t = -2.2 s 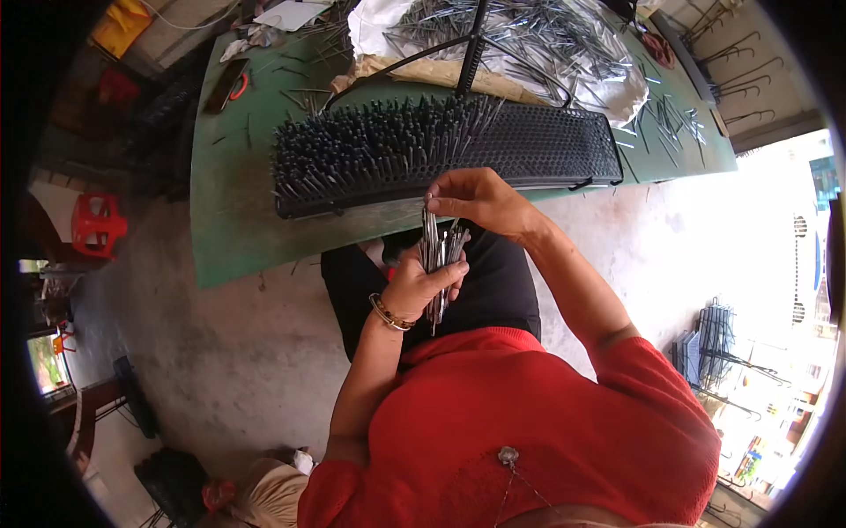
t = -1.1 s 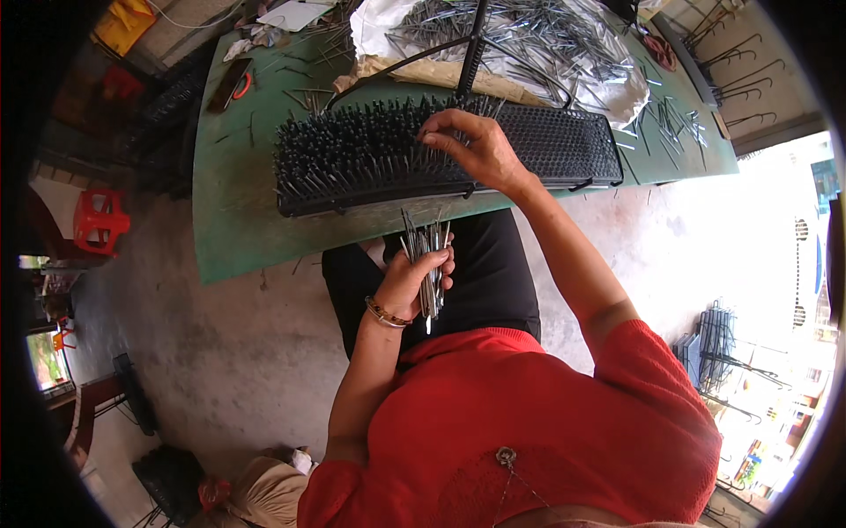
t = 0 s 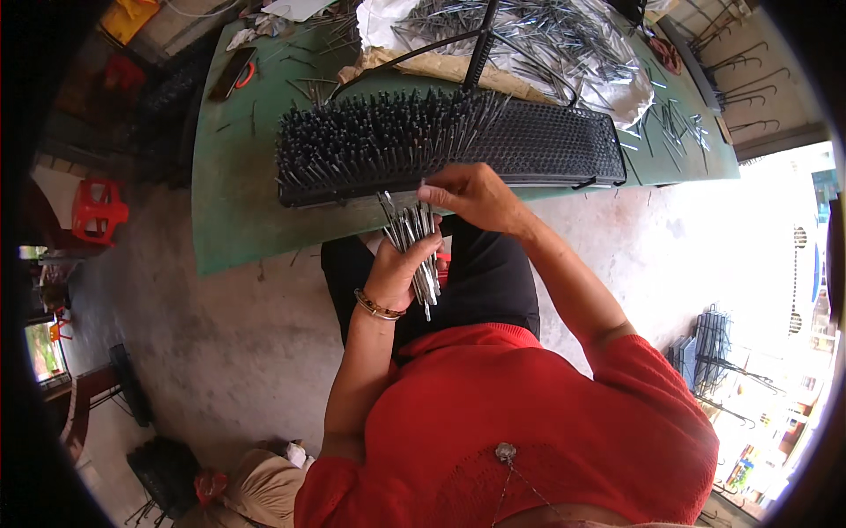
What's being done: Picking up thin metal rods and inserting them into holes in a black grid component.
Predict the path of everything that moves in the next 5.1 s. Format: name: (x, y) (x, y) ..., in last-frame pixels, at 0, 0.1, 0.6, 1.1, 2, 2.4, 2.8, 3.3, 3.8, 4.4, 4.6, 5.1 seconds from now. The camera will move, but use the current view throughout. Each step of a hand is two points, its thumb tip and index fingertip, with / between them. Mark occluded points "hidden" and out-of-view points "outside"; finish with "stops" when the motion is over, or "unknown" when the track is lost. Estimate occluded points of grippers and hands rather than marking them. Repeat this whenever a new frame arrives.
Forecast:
bundle of thin metal rods: (416, 247) (422, 250) (410, 252) (401, 251) (402, 245) (402, 249) (408, 255) (418, 254) (398, 254) (240, 222) (244, 205) (310, 240)
left hand: (437, 238)/(435, 222) (444, 242)/(444, 223) (423, 240)/(430, 227) (415, 232)/(419, 222) (417, 229)/(423, 222) (417, 236)/(423, 228) (425, 240)/(429, 232) (438, 241)/(443, 231) (408, 228)/(411, 221) (255, 200)/(244, 201) (252, 196)/(248, 198) (324, 234)/(331, 221)
right hand: (428, 193)/(428, 192) (426, 199)/(426, 208) (401, 143)/(399, 120) (398, 161)/(397, 143) (421, 130)/(422, 121) (410, 149)/(407, 131) (412, 163)/(394, 144) (406, 191)/(406, 175) (417, 140)/(417, 119) (418, 158)/(415, 141) (418, 158)/(412, 143) (410, 146)/(413, 140)

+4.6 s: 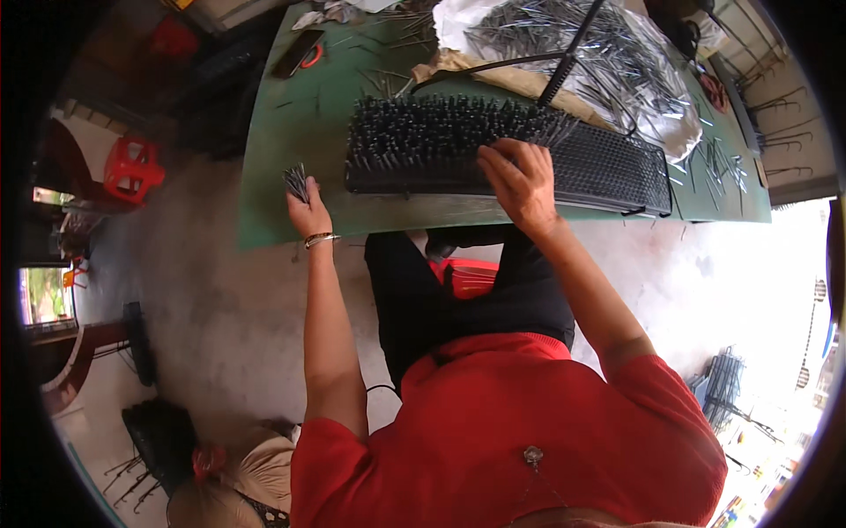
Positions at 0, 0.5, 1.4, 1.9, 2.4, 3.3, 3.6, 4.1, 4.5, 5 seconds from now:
bundle of thin metal rods: (297, 185) (370, 229) (485, 236) (481, 239) (487, 245) (491, 247) (488, 246) (487, 245) (488, 244) (485, 236)
few thin metal rods: hidden hidden (511, 248) (532, 153) hidden hidden hidden hidden hidden hidden
left hand: (308, 176)/(302, 178) (386, 224)/(394, 213) (506, 237)/(508, 224) (501, 237)/(501, 229) (510, 248)/(512, 235) (511, 251)/(509, 236) (508, 249)/(508, 235) (506, 245)/(508, 234) (506, 240)/(511, 234) (503, 233)/(511, 227)
right hand: (489, 164)/(487, 149) (483, 152)/(487, 146) (510, 214)/(506, 215) (540, 145)/(539, 133) (524, 148)/(523, 134) (526, 153)/(522, 142) (522, 157)/(520, 143) (521, 168)/(515, 149) (516, 165)/(508, 147) (511, 205)/(508, 206)

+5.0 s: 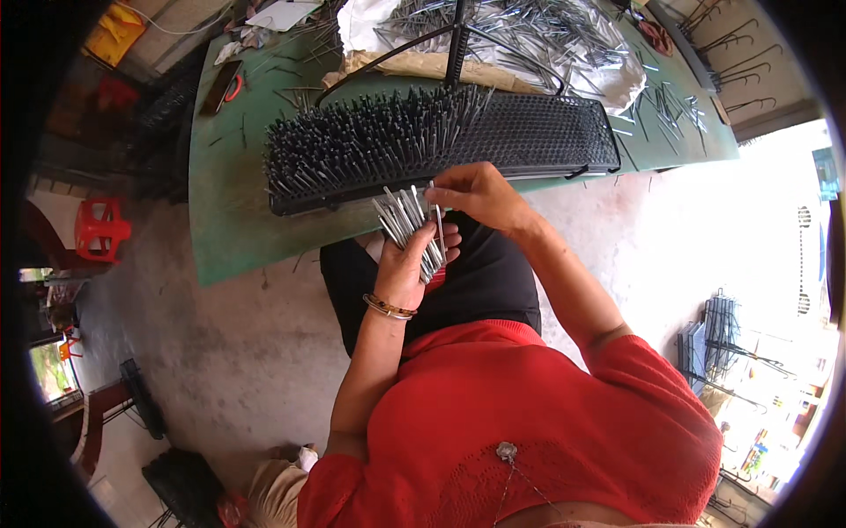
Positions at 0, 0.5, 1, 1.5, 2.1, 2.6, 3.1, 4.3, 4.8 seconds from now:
few thin metal rods: (438, 222) (425, 143) hidden hidden hidden hidden hidden hidden hidden
left hand: (429, 224)/(439, 216) (423, 227)/(431, 221) (428, 233)/(436, 225) (431, 235)/(437, 225) (438, 237)/(445, 226) stops
right hand: (430, 194)/(431, 196) (428, 131)/(432, 120) (416, 152)/(416, 140) (418, 155)/(415, 139) (415, 160)/(412, 147) (419, 163)/(412, 149) (418, 162)/(409, 148) (424, 164)/(418, 154) (424, 154)/(415, 143)

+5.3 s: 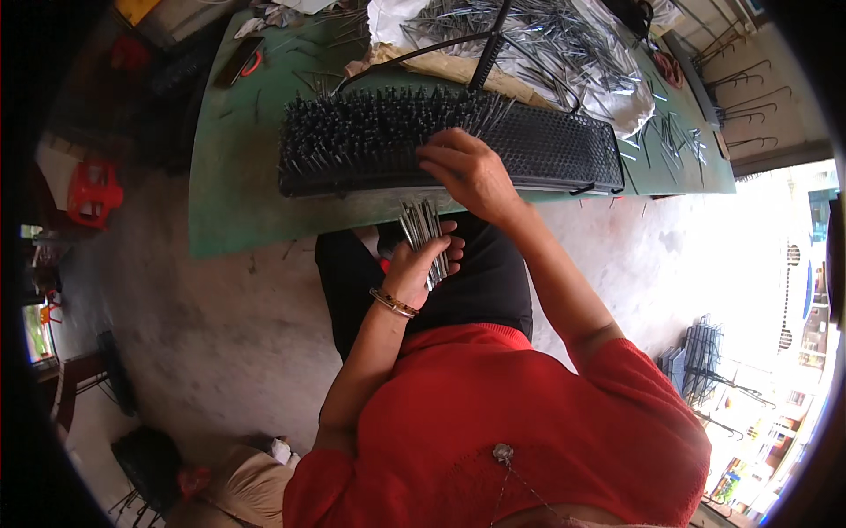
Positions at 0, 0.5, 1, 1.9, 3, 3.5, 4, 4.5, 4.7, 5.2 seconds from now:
bundle of thin metal rods: (426, 240) (423, 239) (420, 236) (465, 208) (464, 212) (459, 214) (459, 223) stops
few thin metal rods: hidden hidden hidden hidden (480, 197) (498, 160) (493, 126) (487, 132) hidden hidden
left hand: (445, 239)/(451, 228) (444, 237)/(449, 225) (438, 235)/(446, 220) (485, 210)/(493, 205) (485, 213)/(487, 201) (480, 211)/(484, 201) (479, 223)/(481, 214) stops
right hand: (434, 166)/(427, 151) (441, 185)/(427, 167) (443, 165)/(428, 150) (519, 130)/(531, 107) (484, 186)/(483, 182) (509, 135)/(503, 133) (502, 114)/(502, 106) (496, 120)/(498, 110) (493, 123)/(494, 113) (490, 125)/(488, 115)

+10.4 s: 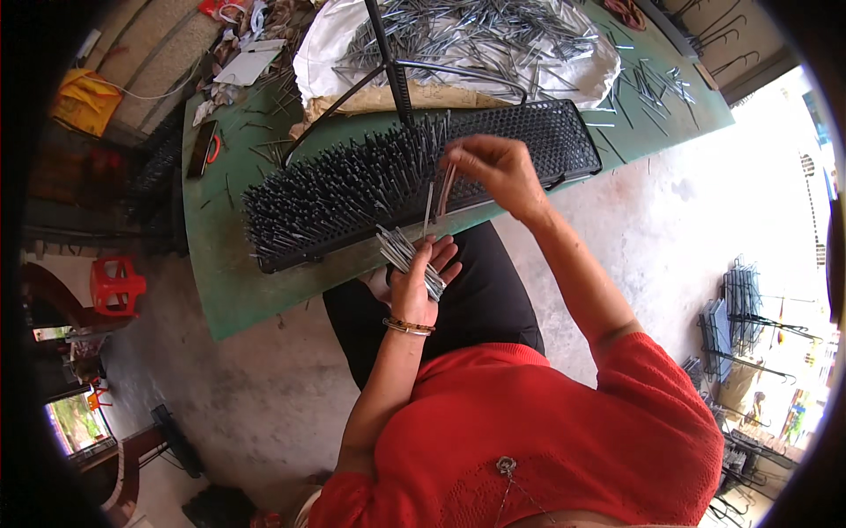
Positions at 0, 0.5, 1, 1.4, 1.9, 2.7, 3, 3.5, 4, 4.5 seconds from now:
bundle of thin metal rods: (410, 261) (417, 268) (420, 269) (421, 268) (421, 269) (418, 268) (430, 259) (427, 257) (421, 255) (415, 258)
few thin metal rods: (447, 185) (428, 164) (427, 159) (426, 160) hidden hidden hidden hidden hidden hidden
thin metal rod: (428, 209) (436, 218) (438, 218) (439, 220) (440, 219) (431, 213) (436, 176) hidden hidden hidden
few thin metal rods: hidden hidden hidden hidden hidden hidden hidden hidden (431, 239) (432, 192)
left hand: (428, 246)/(434, 238) (433, 253)/(439, 247) (434, 255)/(441, 249) (436, 256)/(442, 249) (436, 256)/(443, 249) (432, 252)/(439, 243) (446, 248)/(452, 234) (441, 253)/(450, 244) (437, 250)/(450, 234) (430, 250)/(442, 241)
right hand: (456, 156)/(449, 152) (436, 144)/(429, 134) (438, 140)/(425, 131) (433, 145)/(422, 133) (432, 163)/(426, 149) (439, 190)/(432, 165) (448, 157)/(443, 142) (430, 160)/(424, 143) (427, 227)/(433, 225) (433, 168)/(431, 162)

